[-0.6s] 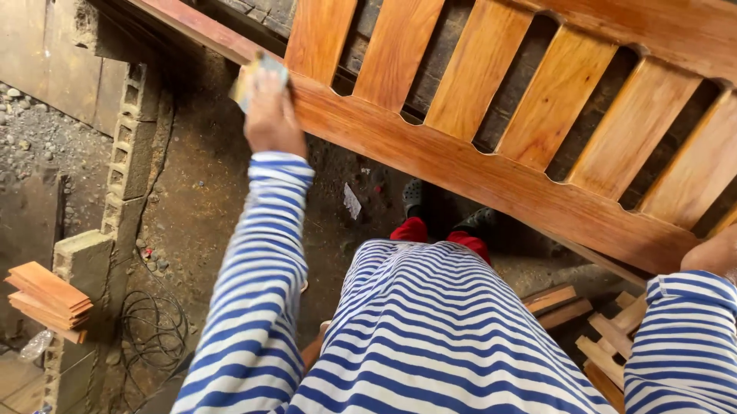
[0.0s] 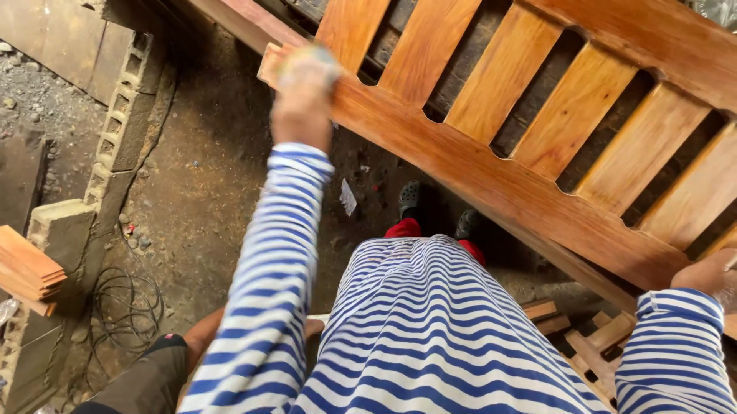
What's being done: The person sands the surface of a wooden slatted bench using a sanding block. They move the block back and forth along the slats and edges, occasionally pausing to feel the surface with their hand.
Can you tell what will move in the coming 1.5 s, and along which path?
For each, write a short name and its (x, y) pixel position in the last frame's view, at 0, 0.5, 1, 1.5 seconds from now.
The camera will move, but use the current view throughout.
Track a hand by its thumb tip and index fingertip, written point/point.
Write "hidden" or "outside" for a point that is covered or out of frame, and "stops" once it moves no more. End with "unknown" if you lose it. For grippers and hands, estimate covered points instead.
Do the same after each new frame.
sanding block: (309, 67) (544, 200) (394, 127) (572, 208)
left hand: (318, 78)/(337, 68) (544, 222)/(561, 205) (407, 141)/(409, 127) (564, 227)/(591, 217)
right hand: (736, 255)/(714, 259) (731, 258)/outside (691, 239)/(723, 218) (693, 237)/(716, 216)

